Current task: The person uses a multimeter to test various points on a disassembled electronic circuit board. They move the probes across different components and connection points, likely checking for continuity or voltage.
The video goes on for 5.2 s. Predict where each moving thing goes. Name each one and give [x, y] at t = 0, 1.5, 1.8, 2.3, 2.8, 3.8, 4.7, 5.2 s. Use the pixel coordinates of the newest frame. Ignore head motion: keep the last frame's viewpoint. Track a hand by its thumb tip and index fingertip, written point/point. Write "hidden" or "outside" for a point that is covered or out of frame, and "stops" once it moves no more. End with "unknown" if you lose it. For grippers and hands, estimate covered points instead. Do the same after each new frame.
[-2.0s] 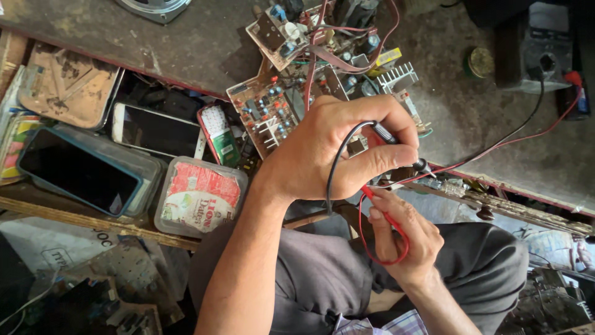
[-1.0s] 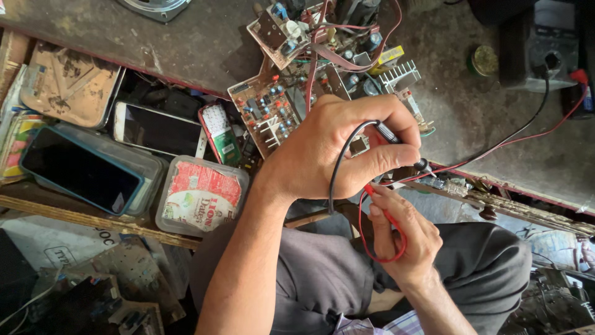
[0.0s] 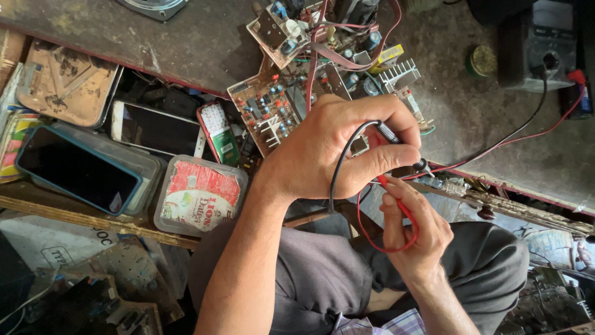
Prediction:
black multimeter probe: [402, 147] [367, 115] [316, 214] [301, 190] [268, 152] stops
red multimeter probe: [394, 195] [449, 254] [455, 249] [413, 220] [363, 189] [369, 197] [343, 217] [355, 199]
left hand: [413, 158]/[403, 150] [360, 103]/[358, 98] [316, 212]/[302, 202] [316, 191]/[311, 173] [287, 147]/[278, 133] stops
right hand: [388, 194]/[393, 185] [442, 248]/[464, 257] [449, 247]/[460, 244] [403, 223]/[415, 209] [351, 186]/[355, 173] [361, 192]/[362, 185] [333, 209]/[335, 203] [348, 197]/[351, 192]

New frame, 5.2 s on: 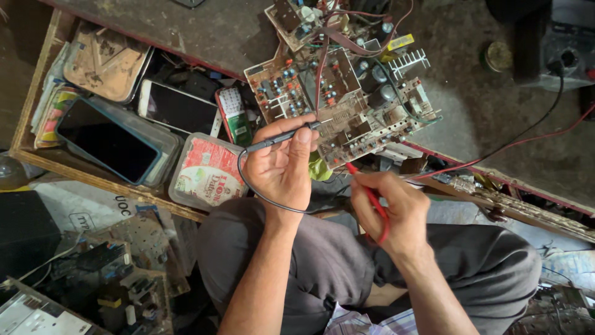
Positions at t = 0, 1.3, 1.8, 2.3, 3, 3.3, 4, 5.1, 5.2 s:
black multimeter probe: [284, 137] [415, 248] [412, 247] [407, 246] [406, 246] [408, 247] [395, 223] [365, 115] [368, 116]
red multimeter probe: [367, 190] [441, 255] [435, 251] [428, 249] [426, 249] [428, 250] [480, 237] [410, 194] [402, 181]
left hand: [306, 132]/[298, 120] [336, 168]/[327, 155] [333, 169]/[334, 157] [331, 169]/[333, 154] [331, 170]/[334, 157] [334, 170]/[334, 157] [383, 202]/[397, 194] [377, 120]/[373, 109] [381, 122]/[377, 112]
right hand: [360, 189]/[363, 183] [415, 256]/[427, 251] [410, 255]/[422, 250] [403, 253]/[416, 248] [401, 253]/[413, 248] [402, 253]/[415, 249] [452, 248]/[458, 227] [396, 181]/[401, 179] [397, 179]/[400, 174]

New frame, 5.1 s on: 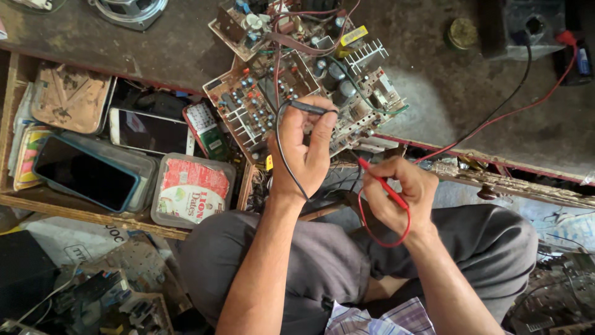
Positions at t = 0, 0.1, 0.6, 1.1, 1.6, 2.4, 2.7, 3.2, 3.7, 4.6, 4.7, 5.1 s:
black multimeter probe: [317, 111] [319, 111] [341, 112] [341, 111] [342, 111] [342, 117] [343, 122] [334, 112] [318, 107] stops
red multimeter probe: [381, 182] [372, 170] [389, 170] [389, 178] [377, 176] [382, 174] [380, 175] [381, 185] [372, 149] stops
left hand: [329, 115]/[325, 104] [333, 116]/[329, 106] [346, 125]/[344, 111] [347, 125]/[344, 115] [348, 124]/[346, 113] [349, 126]/[344, 118] [348, 128]/[343, 119] [348, 118]/[341, 111] [334, 113]/[327, 105] stops
right hand: [367, 171]/[371, 168] [366, 169]/[369, 163] [373, 163]/[376, 160] [371, 169]/[372, 164] [367, 168]/[370, 165] [373, 167]/[376, 159] [370, 168]/[369, 162] [370, 178]/[368, 169] [354, 150]/[356, 145] stops

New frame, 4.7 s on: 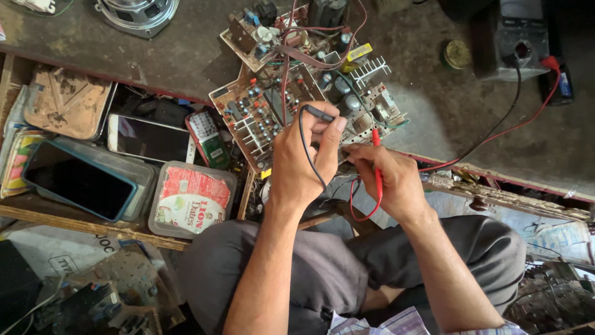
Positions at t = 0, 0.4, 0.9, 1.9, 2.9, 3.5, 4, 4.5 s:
black multimeter probe: [324, 115] [325, 116] [326, 118] [345, 130] stops
red multimeter probe: [377, 158] [376, 158] [388, 156] [400, 206] [394, 186] [387, 186] [383, 182] [393, 187]
left hand: [341, 121]/[333, 112] [344, 121]/[337, 113] [345, 122]/[337, 114] [359, 135]/[354, 131] [354, 130]/[349, 126] stops
right hand: [356, 161]/[359, 154] [357, 161]/[359, 153] [364, 157]/[369, 150] [390, 193]/[388, 182] [384, 192]/[382, 168] [376, 174]/[380, 166] [371, 170]/[376, 161] [382, 175]/[386, 166]

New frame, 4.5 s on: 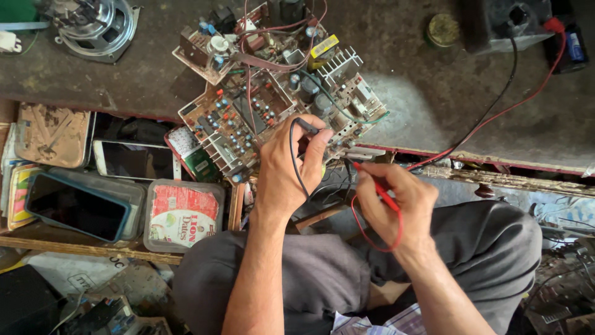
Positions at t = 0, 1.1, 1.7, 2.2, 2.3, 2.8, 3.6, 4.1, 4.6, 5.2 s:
black multimeter probe: [311, 128] [303, 133] [278, 137] [282, 150] [282, 152] [274, 156] [275, 159] [273, 156] [279, 154] [289, 155]
red multimeter probe: [376, 185] hidden hidden [398, 223] [372, 212] [347, 207] [333, 194] [328, 188] [334, 184] [338, 198]
left hand: [326, 131]/[319, 125] [316, 131]/[309, 128] [295, 136]/[287, 127] [296, 146]/[289, 142] [297, 148]/[288, 144] [285, 151]/[277, 151] [285, 155]/[276, 153] [284, 153]/[277, 151] [289, 152]/[284, 149] [299, 152]/[290, 145]
right hand: [363, 173]/[366, 164] [372, 182]/[373, 173] [373, 197]/[380, 185] [376, 208]/[389, 198] [358, 205]/[369, 195] [333, 200]/[339, 192] [321, 185]/[322, 177] [314, 181]/[315, 172] [321, 176]/[323, 167] [325, 186]/[327, 180]

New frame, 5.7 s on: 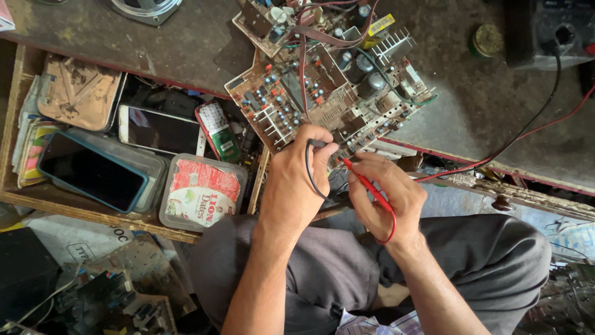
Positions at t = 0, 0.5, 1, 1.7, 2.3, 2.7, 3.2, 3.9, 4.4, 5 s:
black multimeter probe: [321, 144] [317, 143] [323, 142] [278, 135] [275, 134] [308, 59] [311, 90] [334, 99] [339, 99] [341, 95]
red multimeter probe: [366, 184] [365, 179] [366, 179] [366, 181] [363, 177] [438, 201] [443, 189] [385, 207] [409, 170] [386, 90]
left hand: [332, 145]/[325, 137] [329, 144]/[323, 140] [334, 142]/[329, 138] [294, 128]/[291, 122] [292, 128]/[289, 123] [325, 72]/[315, 69] [327, 106]/[314, 96] [322, 103]/[323, 98] stops
right hand: [353, 176]/[358, 167] [352, 173]/[354, 162] [351, 174]/[355, 162] [353, 171]/[356, 163] [351, 170]/[355, 161] [421, 189]/[437, 187] [435, 188]/[435, 175] [374, 211]/[389, 199] [401, 169]/[417, 158] [385, 90]/[403, 62]

